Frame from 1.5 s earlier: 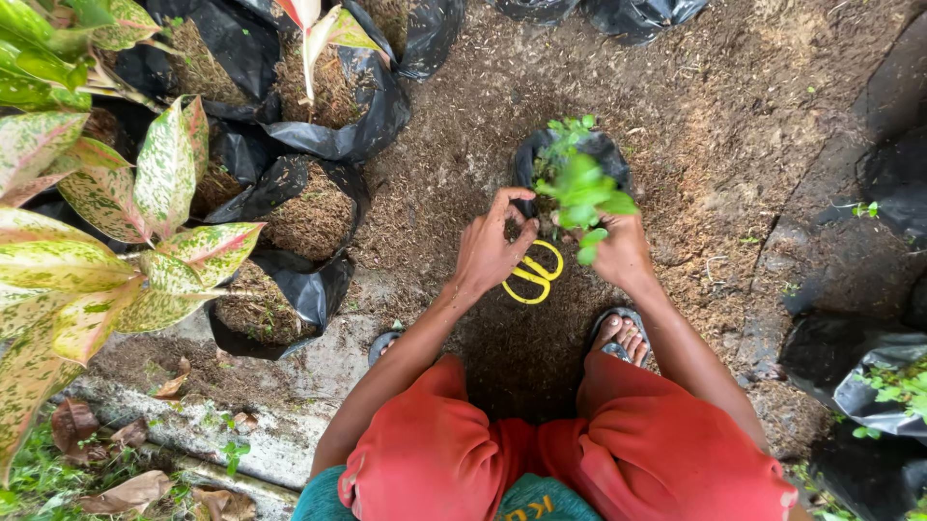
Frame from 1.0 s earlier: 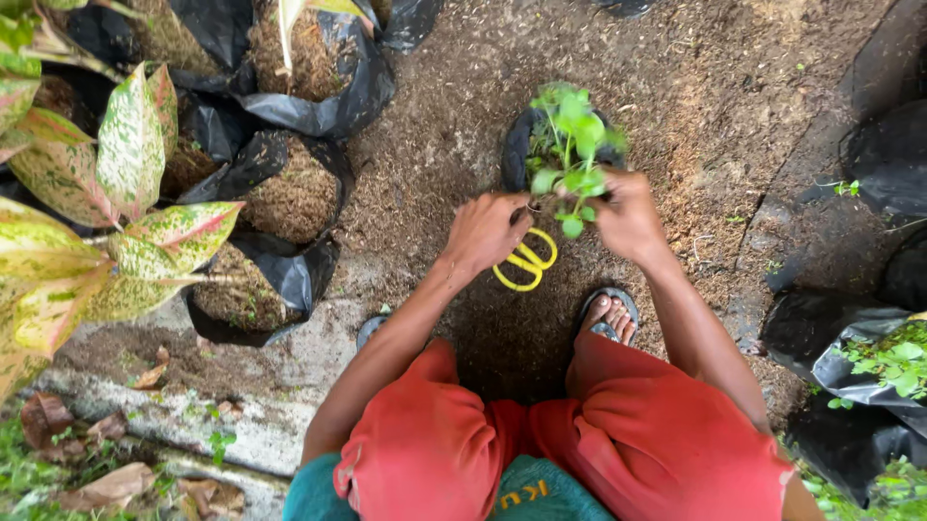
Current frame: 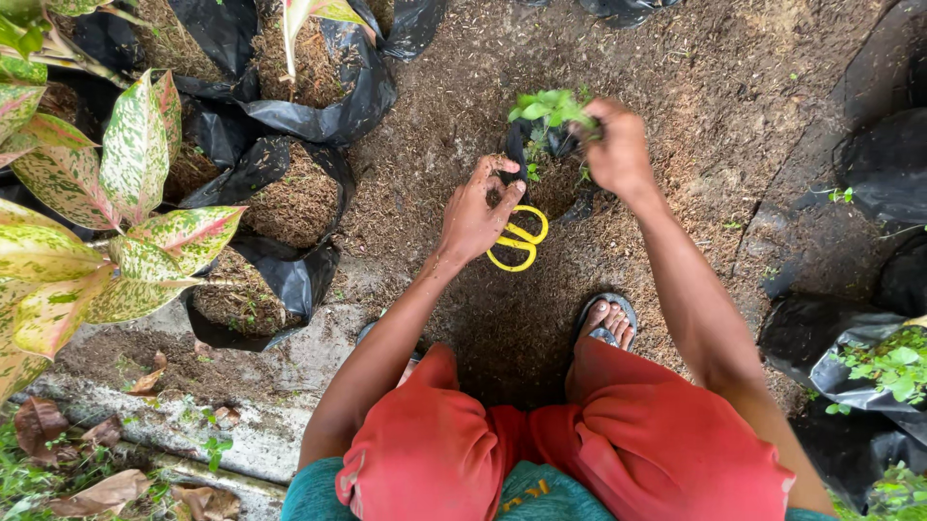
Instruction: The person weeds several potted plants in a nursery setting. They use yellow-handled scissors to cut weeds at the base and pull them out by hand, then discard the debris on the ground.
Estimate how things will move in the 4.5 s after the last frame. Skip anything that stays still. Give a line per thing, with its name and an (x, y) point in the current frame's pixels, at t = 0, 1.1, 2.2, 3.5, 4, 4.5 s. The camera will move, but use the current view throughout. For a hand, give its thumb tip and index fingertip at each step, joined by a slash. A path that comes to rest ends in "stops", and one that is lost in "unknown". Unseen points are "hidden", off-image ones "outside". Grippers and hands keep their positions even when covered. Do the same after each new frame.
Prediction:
yellow-handled scissors: (514, 237) (515, 237) (507, 240) (498, 78) (441, 246) (496, 249)
black grow bag of soil: (558, 162) (563, 169) (553, 165) (535, 15) (486, 51) (486, 51)
bunch of leafy green weeds: (553, 110) (647, 104) (566, 139) (644, 15) (287, 201) hidden
left hand: (518, 187)/(509, 166) (517, 191)/(505, 163) (516, 189)/(502, 183) (489, 39)/(494, 65) (436, 227)/(447, 207) (465, 248)/(478, 225)
right hand: (577, 124)/(578, 114) (624, 140)/(613, 145) (599, 170)/(576, 149) (591, 59)/(595, 66) (314, 281)/(316, 278) (281, 371)/(275, 335)

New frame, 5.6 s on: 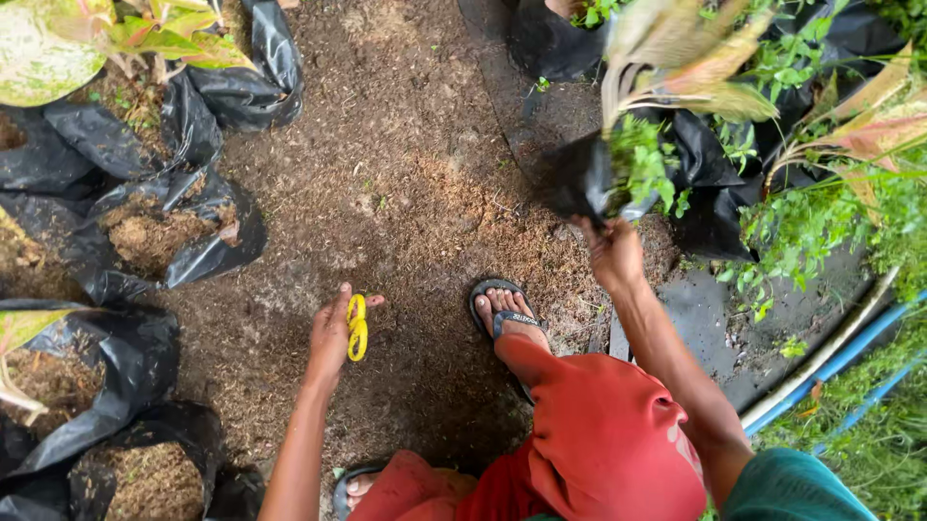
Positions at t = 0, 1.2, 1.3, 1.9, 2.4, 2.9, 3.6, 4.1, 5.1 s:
yellow-handled scissors: (356, 327) (328, 363) (340, 358) (343, 348) (338, 355) (334, 356) stops
black grow bag with green speckled plant: (591, 177) (241, 303) (244, 309) (238, 311) (242, 325) (240, 323) (248, 330) (248, 330) (243, 338)
bunch of leafy green weeds: (640, 162) (331, 245) (314, 267) (265, 293) (328, 208) (290, 211) (311, 213) (271, 250) (280, 221)
left hand: (347, 284)/(377, 302) (302, 320)/(283, 304) (310, 318)/(289, 295) (316, 315)/(294, 298) (316, 316)/(293, 295) (314, 317)/(261, 301) (326, 315)/(276, 283) (322, 316)/(279, 287) (319, 317)/(275, 288)
right hand: (612, 221)/(601, 220) (344, 267)/(331, 271) (338, 281)/(322, 291) (315, 292)/(284, 285) (324, 242)/(319, 241) (299, 237)/(285, 233) (323, 249)/(313, 247) (296, 249)/(276, 245) (316, 252)/(293, 248)

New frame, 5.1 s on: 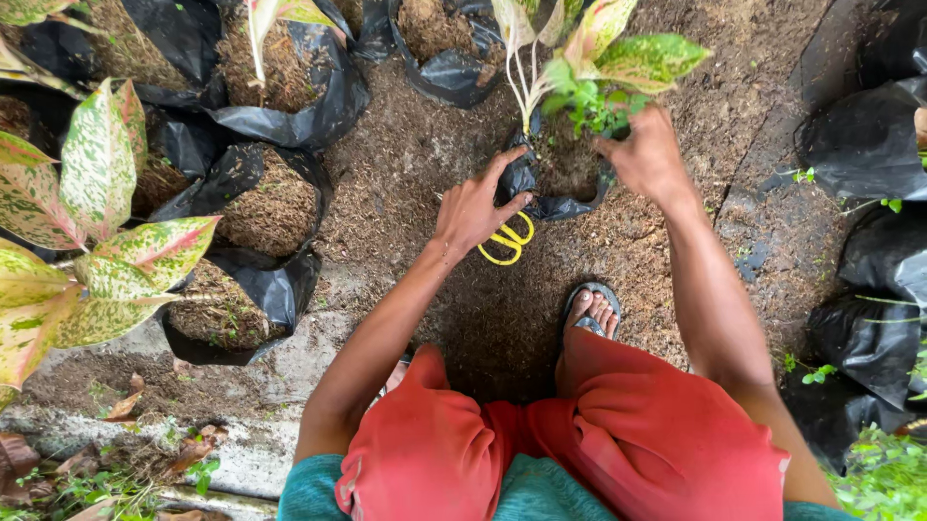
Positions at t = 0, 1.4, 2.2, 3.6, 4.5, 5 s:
yellow-handled scissors: (504, 239) (478, 255) (481, 257) (483, 190) (562, 187) (563, 178)
black grow bag with green speckled plant: (558, 166) (534, 225) (574, 151) (426, 87) stops
black grow bag with long-stemmed pink-green plant: hidden hidden hidden outside (686, 134) (648, 146)
bunch of leafy green weeds: (591, 101) (494, 159) hidden hidden hidden hidden
left hand: (527, 198)/(519, 148) (472, 215)/(473, 215) (480, 220)/(478, 221) (499, 153)/(505, 146) (592, 139)/(564, 111) (579, 136)/(543, 121)
right hand: (587, 149)/(574, 130) (490, 210)/(471, 183) (589, 193)/(607, 195) outside/(909, 131) (651, 202)/(643, 192) (645, 167)/(644, 146)

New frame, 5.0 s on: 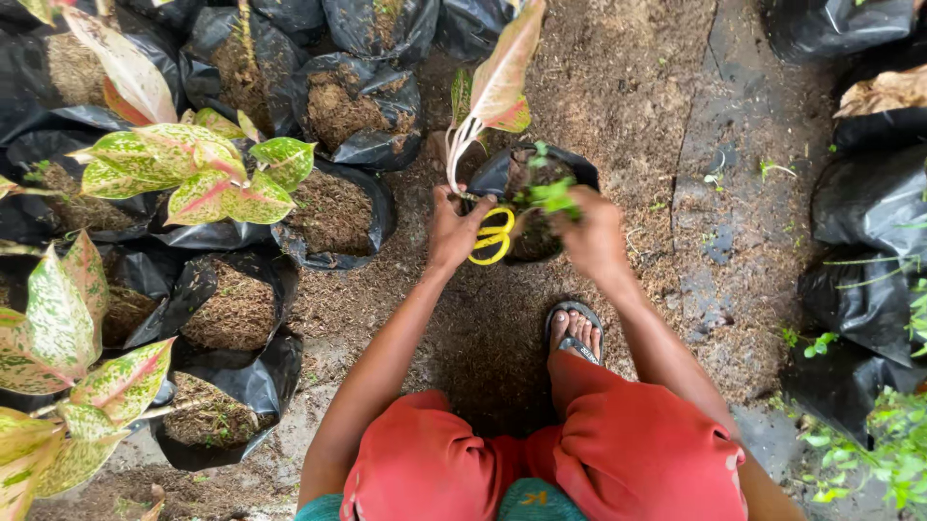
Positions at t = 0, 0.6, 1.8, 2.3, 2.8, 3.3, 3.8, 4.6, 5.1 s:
yellow-handled scissors: (491, 236) (488, 231) (449, 210) (424, 115) (465, 171) (475, 208) (451, 228) (442, 95) (421, 221)
black grow bag with long-stemmed pink-green plant: (533, 203) (527, 196) (536, 182) (536, 182) (536, 182) (526, 188) (513, 183) (507, 54) (469, 77)
bunch of small weeds and dead leaves: (550, 197) (598, 145) (641, 167) (429, 179) (446, 228) (564, 208) (573, 258) (520, 125) (642, 145)
left hand: (492, 196)/(461, 187) (489, 196)/(462, 186) (435, 164)/(412, 150) (430, 114)/(425, 101) (461, 148)/(455, 135) (492, 164)/(477, 144) (452, 184)/(449, 168) (405, 59)/(399, 50) (426, 171)/(429, 171)
right hand: (556, 214)/(547, 195) (588, 179)/(576, 157) (616, 171)/(617, 166) (470, 191)/(454, 164) (484, 234)/(463, 217) (556, 207)/(557, 218) (562, 211)/(559, 204) (514, 123)/(510, 124) (665, 118)/(659, 118)

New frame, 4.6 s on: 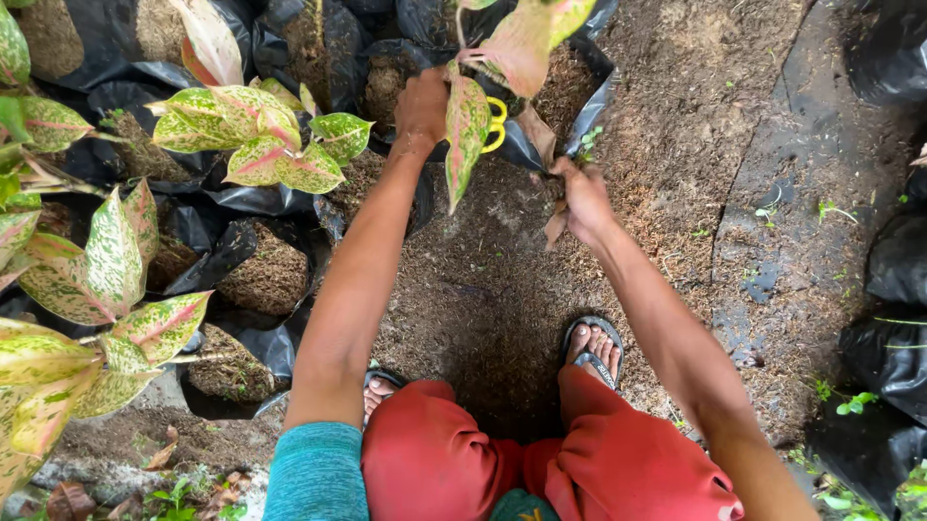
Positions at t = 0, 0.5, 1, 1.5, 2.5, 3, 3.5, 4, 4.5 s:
yellow-handled scissors: (490, 126) (457, 246) (438, 350) (428, 400) (382, 406) (360, 371) (323, 422) (327, 404) (337, 355)
black grow bag with long-stemmed pink-green plant: (558, 94) (514, 108) stops
black grow bag with small pink plant: hidden hidden outside (687, 200) (334, 328) (343, 335) (308, 302) stops
bunch of small weeds and dead leaves: (562, 162) (684, 194) (845, 103) (721, 286) (377, 303) (372, 307) (271, 411) outside hidden
left hand: (459, 89)/(453, 80) (468, 200)/(471, 199) (458, 308)/(468, 308) (427, 363)/(439, 357) (354, 371)/(361, 371) (328, 350)/(334, 349) (293, 421)/(326, 402) (336, 411)/(334, 397) (343, 352)/(359, 336)
right hand: (557, 160)/(552, 160) (708, 172)/(702, 171) (925, 21)/(888, 37) (742, 250)/(719, 243) (370, 293)/(365, 288) (366, 300)/(358, 300) (259, 414)/(256, 412) outside/(155, 515) (410, 317)/(443, 309)

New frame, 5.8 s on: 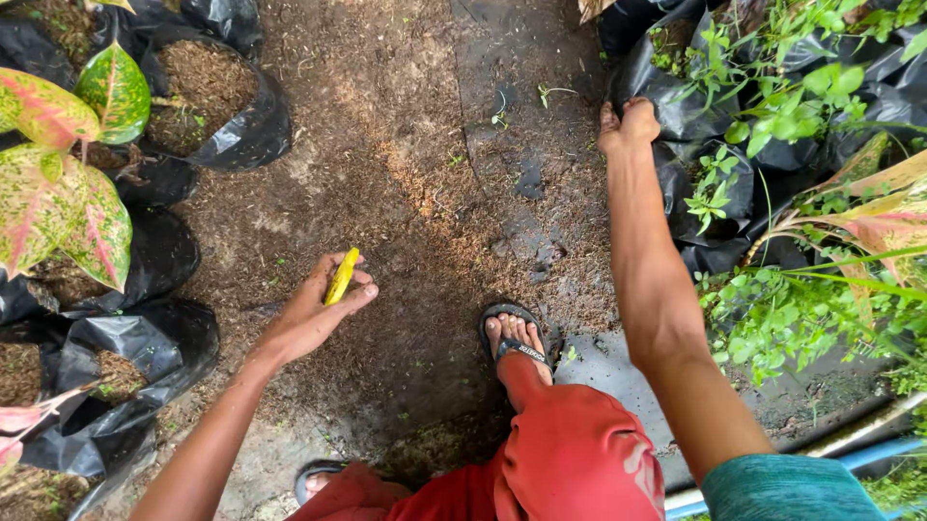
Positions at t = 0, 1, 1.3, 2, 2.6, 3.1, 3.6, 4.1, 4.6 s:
yellow-handled scissors: (340, 276) (279, 361) (318, 379) (341, 376) (340, 367) (335, 367) (321, 405) (324, 422) (330, 391)
small black grow bag of soil: (674, 80) (358, 264) (320, 293) (279, 332) (279, 320) (259, 325) (250, 369) (250, 369) (354, 253)
tall broad-leaved green weed: (794, 104) (334, 151) (300, 285) (290, 271) (318, 265) (221, 280) (187, 285) hidden hidden
left hand: (375, 288)/(360, 259) (222, 354)/(301, 322) (308, 335)/(333, 352) (353, 339)/(333, 359) (321, 333)/(317, 328) (315, 332)/(310, 322) (274, 382)/(320, 377) (285, 411)/(307, 393) (296, 362)/(328, 362)
right hand: (672, 85)/(638, 101) (449, 270)/(444, 278) (419, 257)/(425, 259) (351, 296)/(336, 290) (371, 263)/(356, 262) (325, 300)/(306, 294) (295, 272)/(279, 276) outside (396, 257)/(402, 253)

